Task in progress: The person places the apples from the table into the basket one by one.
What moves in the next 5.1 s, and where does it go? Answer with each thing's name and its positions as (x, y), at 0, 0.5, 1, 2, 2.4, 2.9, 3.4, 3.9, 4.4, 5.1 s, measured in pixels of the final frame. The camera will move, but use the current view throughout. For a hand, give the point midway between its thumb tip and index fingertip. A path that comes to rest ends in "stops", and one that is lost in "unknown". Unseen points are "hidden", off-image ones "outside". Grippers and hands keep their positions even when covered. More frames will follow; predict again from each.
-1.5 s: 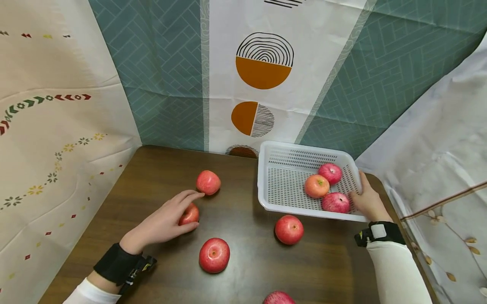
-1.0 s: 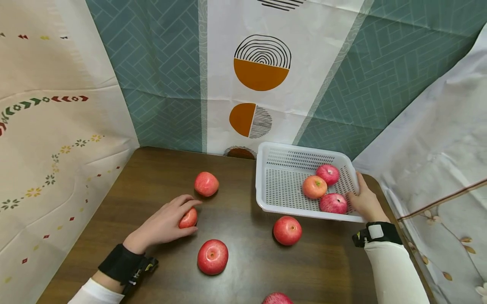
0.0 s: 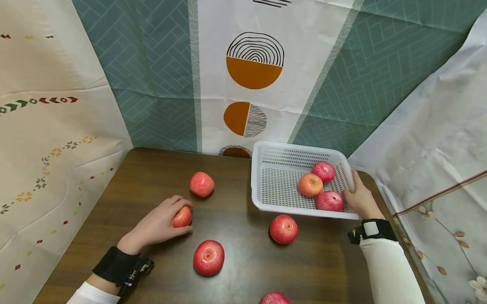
orange-red apple: (181, 217) (180, 216) (186, 211) (232, 191) (262, 181) (290, 185) (306, 188) (309, 193) (312, 196) (310, 198)
left hand: (189, 219) (188, 217) (196, 211) (237, 190) (266, 179) (296, 184) (312, 190) (313, 196) (316, 198) (314, 202)

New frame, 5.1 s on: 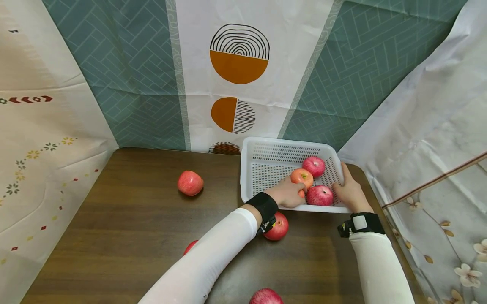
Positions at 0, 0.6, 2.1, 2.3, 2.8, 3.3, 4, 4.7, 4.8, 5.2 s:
left hand: (305, 197) (303, 196) (305, 193) (305, 193) (304, 189) (302, 184) (269, 175) (215, 168) (207, 167) (194, 170)

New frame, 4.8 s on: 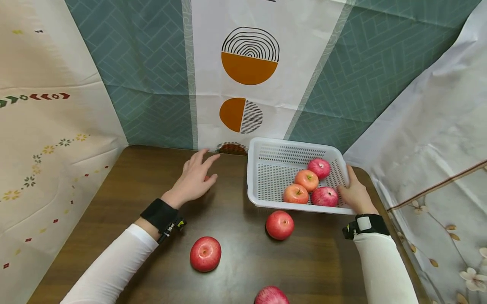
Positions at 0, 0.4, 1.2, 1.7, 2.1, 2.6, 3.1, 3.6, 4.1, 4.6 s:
orange-red apple: (199, 181) (199, 181) (196, 186) (193, 191) (192, 190) (193, 186) (199, 179) (215, 173) (226, 170) (251, 157)
left hand: (216, 165) (202, 168) (197, 181) (197, 192) (197, 195) (196, 189) (203, 180) (218, 173) (229, 170) (254, 159)

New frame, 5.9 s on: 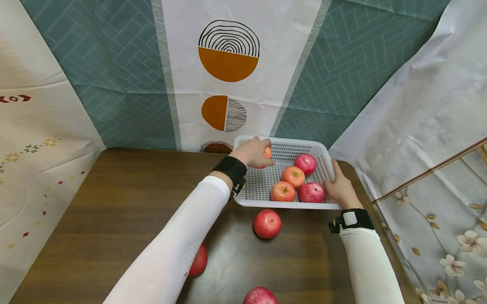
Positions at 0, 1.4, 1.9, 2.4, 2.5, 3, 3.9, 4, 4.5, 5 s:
orange-red apple: (264, 155) (279, 159) (280, 165) (280, 166) (280, 167) (281, 165) (279, 165) (275, 166) stops
left hand: (271, 156) (280, 160) (279, 166) (284, 163) (283, 162) (282, 160) (281, 158) (282, 155) (241, 144) (235, 158)

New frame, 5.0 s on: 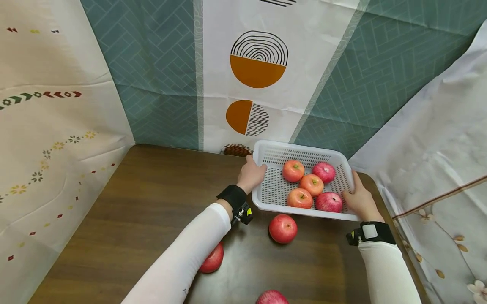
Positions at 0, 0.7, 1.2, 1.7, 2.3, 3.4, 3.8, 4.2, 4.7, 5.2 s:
pinkish-red apple: (272, 299) (272, 299) (272, 299) (272, 299) (269, 295) (277, 298) (293, 253) (295, 209) (289, 183) (283, 182)
right hand: (347, 180) (350, 178) (343, 186) (276, 288) outside outside (281, 263) (284, 214) (281, 187) (276, 185)

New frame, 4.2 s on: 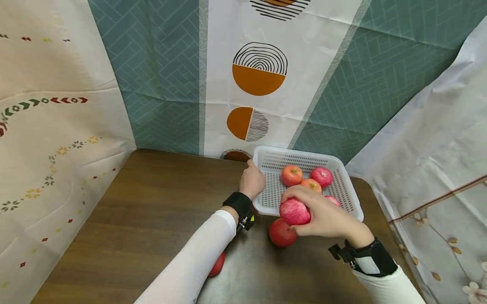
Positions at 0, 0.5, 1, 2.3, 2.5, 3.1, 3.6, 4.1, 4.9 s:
pinkish-red apple: (294, 212) (288, 187) (282, 186) stops
right hand: (285, 216) (281, 190) (276, 188) (271, 191) (271, 190) (272, 190) (273, 189) (276, 189) (287, 195)

